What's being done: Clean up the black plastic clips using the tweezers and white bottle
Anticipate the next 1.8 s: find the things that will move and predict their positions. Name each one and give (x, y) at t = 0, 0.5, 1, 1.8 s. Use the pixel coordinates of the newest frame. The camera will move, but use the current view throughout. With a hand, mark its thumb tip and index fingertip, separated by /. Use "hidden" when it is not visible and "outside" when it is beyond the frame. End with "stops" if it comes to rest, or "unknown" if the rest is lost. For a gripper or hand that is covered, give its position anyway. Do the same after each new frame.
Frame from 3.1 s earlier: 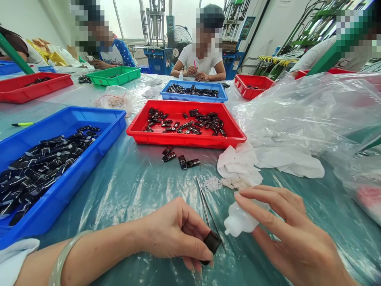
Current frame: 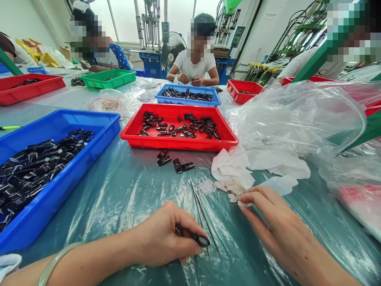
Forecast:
small off-white oval insert: (243, 204) (207, 237) (204, 233) (202, 236)
right hand: (244, 205)/(242, 209) (213, 242)/(202, 239) (216, 246)/(199, 238) (216, 246)/(199, 239)

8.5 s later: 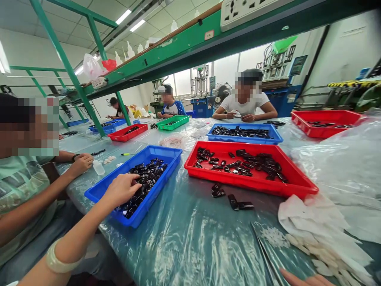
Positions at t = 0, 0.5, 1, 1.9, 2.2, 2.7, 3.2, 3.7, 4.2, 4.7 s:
small white squeeze bottle: hidden outside outside outside outside outside (340, 283) (326, 281) (322, 281) (324, 284)
black plastic clip: (218, 194) (218, 194) (233, 207) outside (272, 275) (273, 275) outside outside stops
left hand: (142, 181)/(142, 176) (219, 200)/(216, 196) (233, 213)/(234, 218) (294, 283)/outside (282, 267)/(289, 285) (288, 277)/outside outside outside outside outside

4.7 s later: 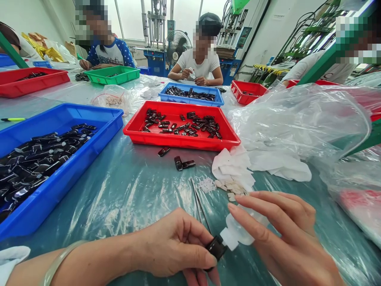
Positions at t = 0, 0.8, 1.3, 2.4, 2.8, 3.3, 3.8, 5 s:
small white squeeze bottle: (242, 227) (242, 231) (239, 229) (242, 231) (263, 195) (271, 184) (276, 187) (276, 187)
black plastic clip: (215, 250) (214, 253) (215, 255) (214, 257) (214, 251) (209, 250) (205, 234) (204, 230)
left hand: (224, 262)/(222, 276) (225, 263)/(219, 277) (228, 266)/(222, 282) (225, 265)/(229, 280) (220, 266)/(229, 268) (214, 271)/(225, 257) (213, 250)/(217, 248) (215, 233)/(216, 241)
right hand: (250, 218)/(230, 211) (254, 229)/(229, 218) (253, 229)/(228, 216) (252, 222)/(230, 217) (253, 197)/(251, 180) (257, 186)/(258, 183) unknown

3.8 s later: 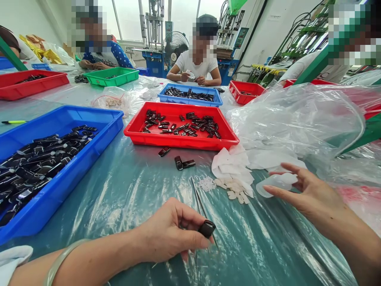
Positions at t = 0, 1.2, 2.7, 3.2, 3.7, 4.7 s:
black plastic clip: (206, 230) (205, 227) (202, 240) (201, 239) (201, 240) (203, 242)
small off-white oval insert: hidden (232, 190) (207, 240) (208, 239) (207, 240) (210, 243)
left hand: (214, 246)/(218, 244) (216, 229)/(216, 237) (208, 256)/(215, 257) (206, 254)/(215, 255) (207, 253)/(214, 257) (207, 258)/(218, 255)

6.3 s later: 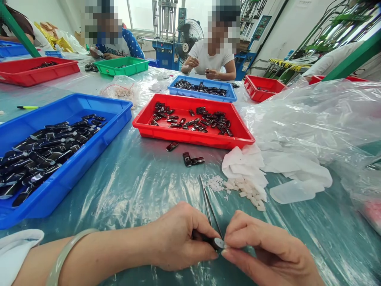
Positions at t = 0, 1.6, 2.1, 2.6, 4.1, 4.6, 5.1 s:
black plastic clip: (213, 242) (211, 241) (210, 240) (211, 238) (197, 206) (70, 139) hidden
small off-white oval insert: (220, 243) (218, 242) (216, 238) (214, 233) hidden hidden hidden
left hand: (214, 256)/(224, 260) (216, 256)/(223, 260) (216, 255)/(214, 267) (216, 254)/(214, 260) (201, 215)/(203, 200) (70, 144)/(74, 133) (149, 151)/(148, 152)

